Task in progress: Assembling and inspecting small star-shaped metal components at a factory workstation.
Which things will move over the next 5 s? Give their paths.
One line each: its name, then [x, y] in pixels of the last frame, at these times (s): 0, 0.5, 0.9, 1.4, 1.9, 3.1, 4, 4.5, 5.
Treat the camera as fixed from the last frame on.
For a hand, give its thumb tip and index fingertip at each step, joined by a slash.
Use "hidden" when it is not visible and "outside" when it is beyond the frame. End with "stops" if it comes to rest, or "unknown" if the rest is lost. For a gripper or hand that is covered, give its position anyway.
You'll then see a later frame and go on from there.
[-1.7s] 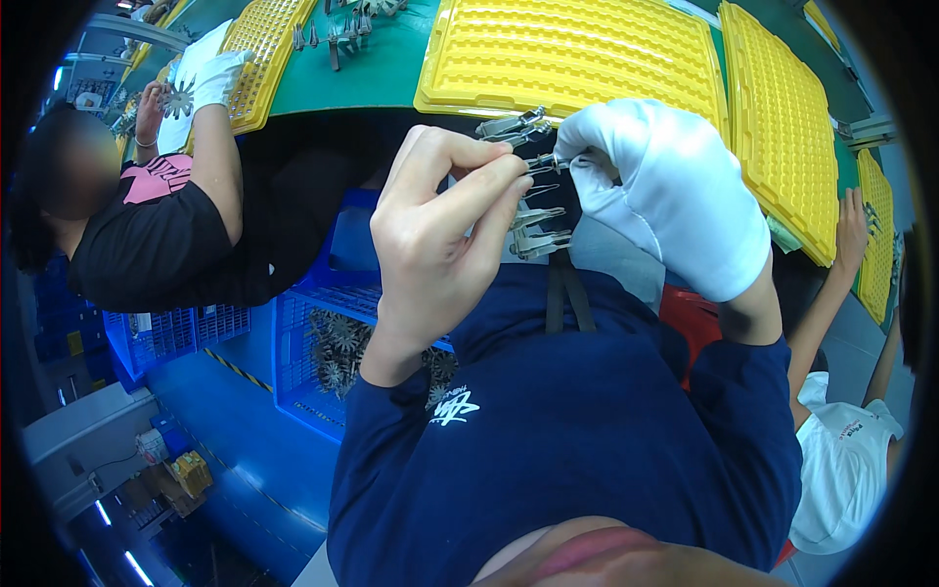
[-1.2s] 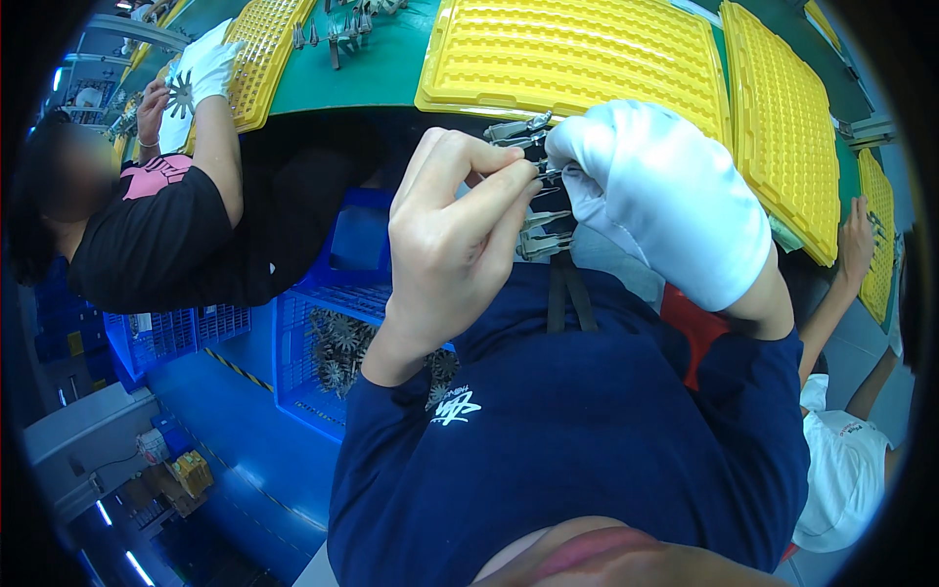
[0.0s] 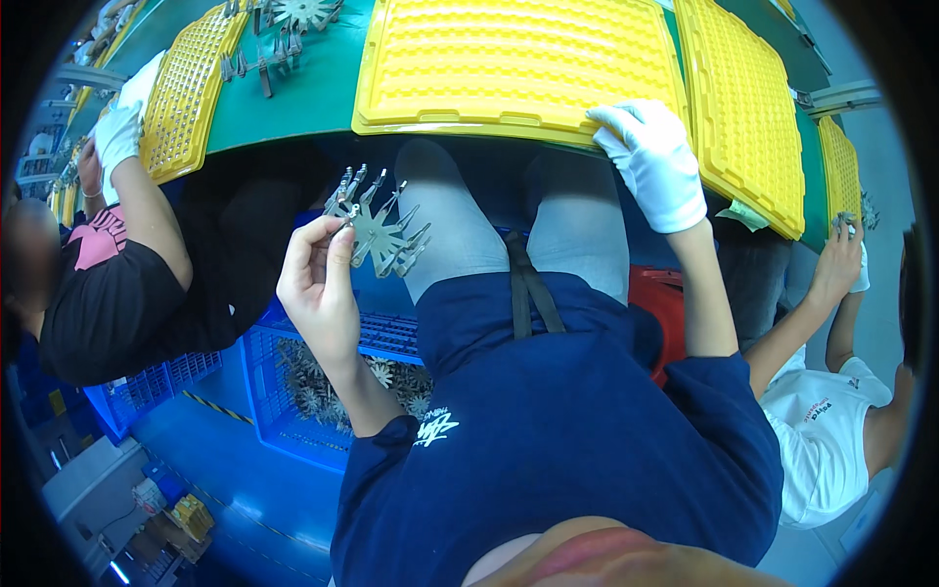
star-shaped metal fixture: [376, 230] [364, 237] [349, 245] [338, 249] [331, 258] [331, 258] [317, 262] [319, 258] [314, 264]
empty yellow plastic tray: [516, 59] [503, 58] [488, 55] outside [548, 31] [530, 39] [773, 33] [777, 132] [781, 137]
white paper sheet: hidden hidden hidden [502, 84] [502, 84] [476, 103] [757, 31] [730, 44] [730, 41]
left hand: [347, 229]/[343, 220] [340, 237]/[334, 229] [329, 244]/[325, 237] [315, 249]/[310, 243] [299, 259]/[294, 250] [300, 263]/[296, 254] [289, 259]/[286, 252] [290, 261]/[287, 254] [285, 266]/[283, 259]
right hand: [601, 139]/[599, 118] [567, 144]/[574, 109] [569, 132]/[578, 106] [607, 28]/outside [612, 83]/[576, 29] [590, 128]/[568, 80] [818, 116]/[813, 78] [738, 123]/[741, 95] [718, 94]/[726, 76]

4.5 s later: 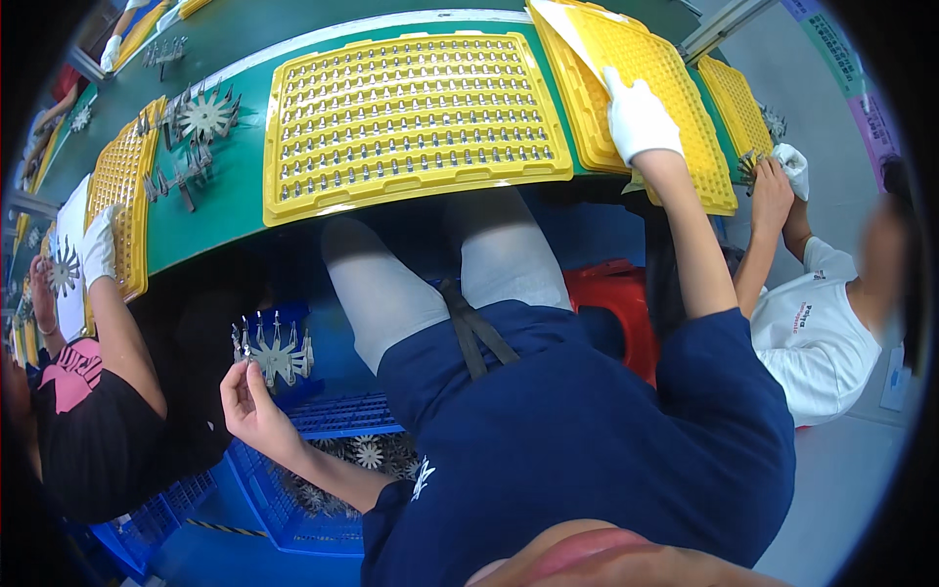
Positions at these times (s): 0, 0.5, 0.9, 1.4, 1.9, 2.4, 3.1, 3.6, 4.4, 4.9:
empty yellow plastic tray: [653, 95] [659, 99] [663, 107] [671, 70] [707, 93] [739, 101] [748, 87] [790, 95] [656, 50] [633, 66]
white paper sheet: [575, 37] [575, 34] [628, 74] stops
right hand: [618, 103]/[614, 75] [593, 84]/[597, 63] [596, 81]/[599, 63] [640, 50]/[648, 19] [686, 57]/[683, 22] [722, 45]/[724, 22] outside outside [612, 44]/[585, 22] [593, 54]/[579, 37]

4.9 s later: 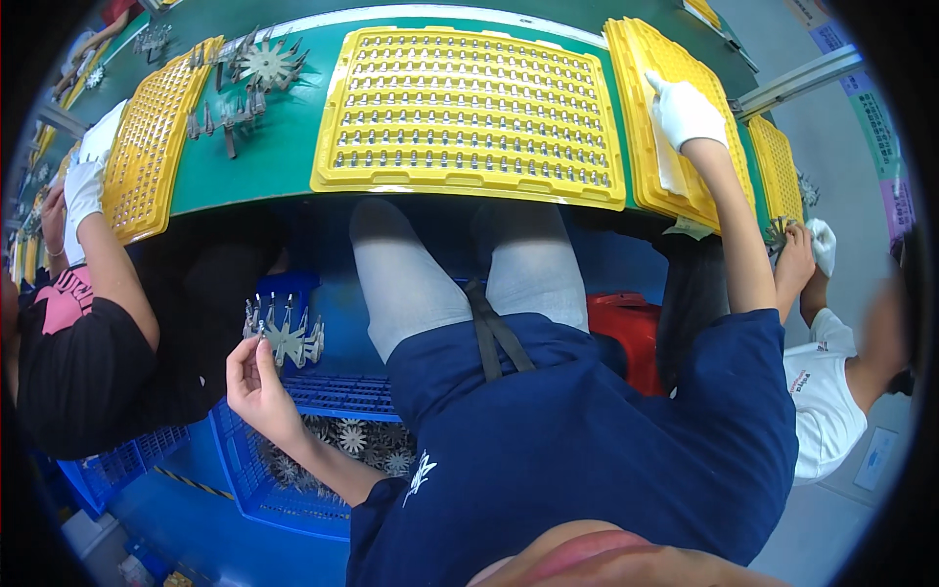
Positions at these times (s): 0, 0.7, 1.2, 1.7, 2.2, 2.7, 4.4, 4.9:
star-shaped metal fixture: [285, 338] [304, 313] [390, 218] [416, 161] [415, 147] [385, 178] [234, 241] [243, 240]
empty yellow plastic tray: [693, 114] [663, 76] stops
left hand: [260, 344]/[255, 337] [272, 315]/[268, 306] [367, 217]/[341, 180] [411, 210]/[395, 164] [392, 179]/[396, 145] [360, 205]/[359, 177] [237, 240]/[234, 232] [239, 239]/[239, 232]
right hand: [658, 95]/[647, 74] [618, 178]/[601, 167] [631, 193]/[609, 186] [616, 221]/[599, 197] [610, 218]/[588, 201] [619, 195]/[597, 180] [644, 176]/[629, 163] [634, 173]/[624, 166]

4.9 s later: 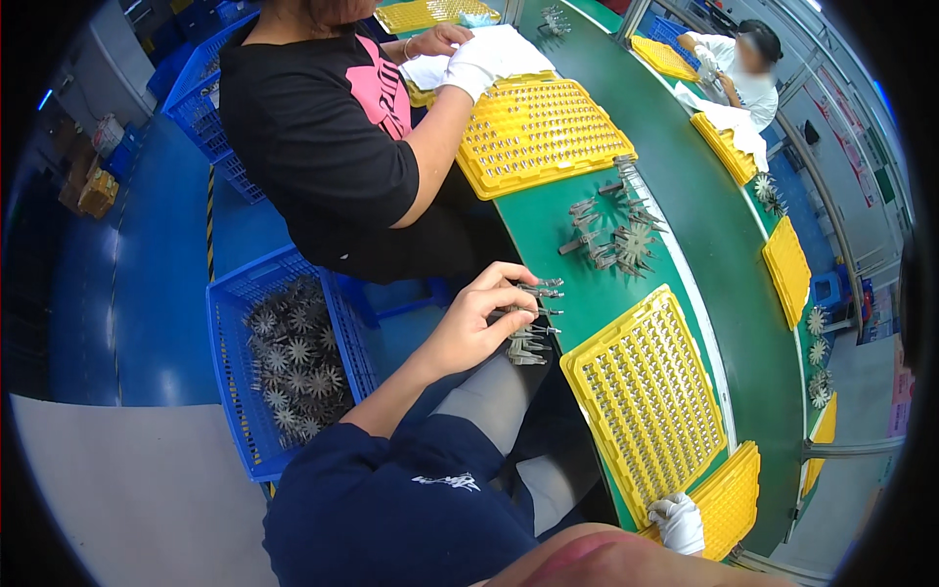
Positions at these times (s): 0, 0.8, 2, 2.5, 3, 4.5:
star-shaped metal fixture: [528, 321] [524, 320] [519, 306] [482, 361] [486, 321] [413, 306]
left hand: [527, 318]/[533, 316] [522, 319]/[530, 316] [503, 310]/[511, 306] [431, 349]/[441, 336] [460, 328]/[469, 314] [390, 285]/[404, 279]
right hand: [650, 520]/[652, 512] [651, 522]/[651, 514] [646, 533]/[649, 515] [651, 527]/[648, 518] [646, 523]/[647, 516] [621, 535]/[638, 523]

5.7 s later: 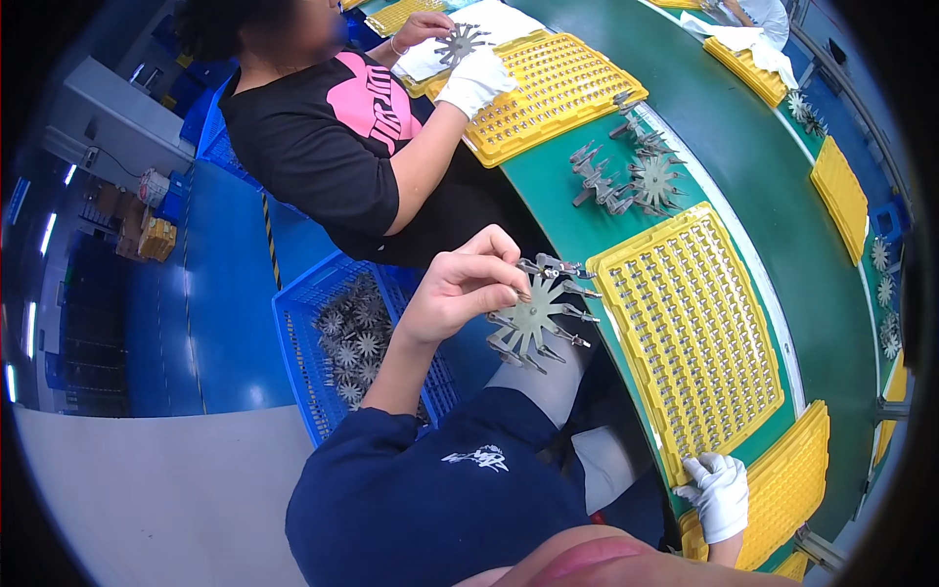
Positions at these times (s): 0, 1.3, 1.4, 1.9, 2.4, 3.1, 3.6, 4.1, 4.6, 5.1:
star-shaped metal fixture: [534, 308] [534, 308] [530, 308] [529, 304] [529, 308] [520, 302] [516, 299] [508, 347] [510, 345] [514, 339]
left hand: [516, 305]/[524, 297] [522, 302]/[531, 295] [518, 301]/[527, 295] [518, 296]/[527, 291] [519, 299]/[527, 292] [511, 291]/[520, 286] [505, 292]/[513, 285] [497, 351]/[510, 344] [501, 348]/[512, 341] [511, 340]/[522, 334]
right hand: [691, 487]/[690, 465] [689, 486]/[690, 470] [686, 491]/[692, 468] [693, 489]/[698, 465] [704, 483]/[700, 466] [700, 483]/[700, 467] [702, 482]/[699, 467] [707, 475]/[700, 468] stops

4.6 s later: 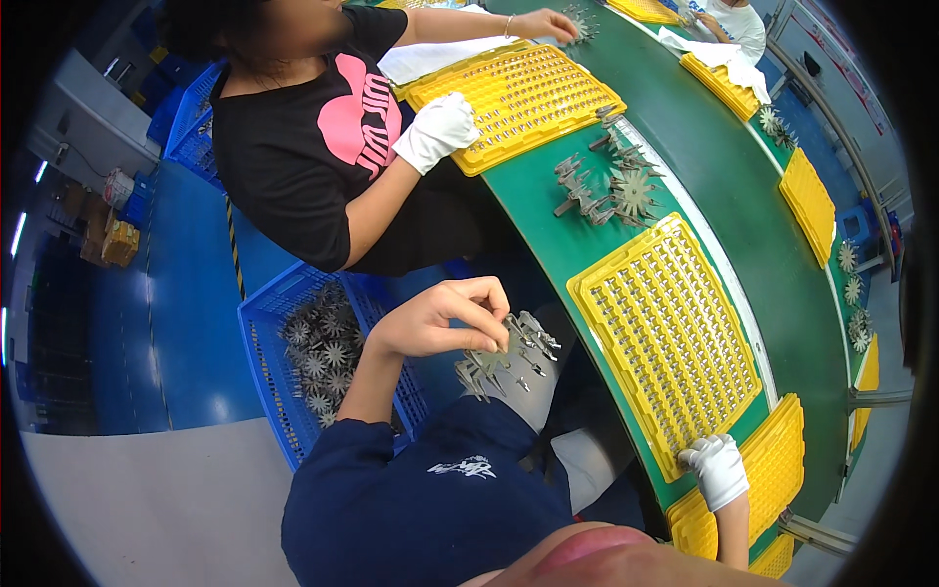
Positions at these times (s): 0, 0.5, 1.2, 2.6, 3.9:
star-shaped metal fixture: [502, 352] [506, 347] [505, 335] [503, 310] [608, 344]
left hand: [493, 356]/[504, 349] [503, 348]/[513, 341] [503, 333]/[510, 326] [495, 307]/[503, 298] [601, 347]/[617, 340]
right hand: [692, 462]/[684, 461] [694, 462]/[687, 463] [689, 471]/[690, 460] [688, 463]/[691, 461] [645, 362]/[645, 338]

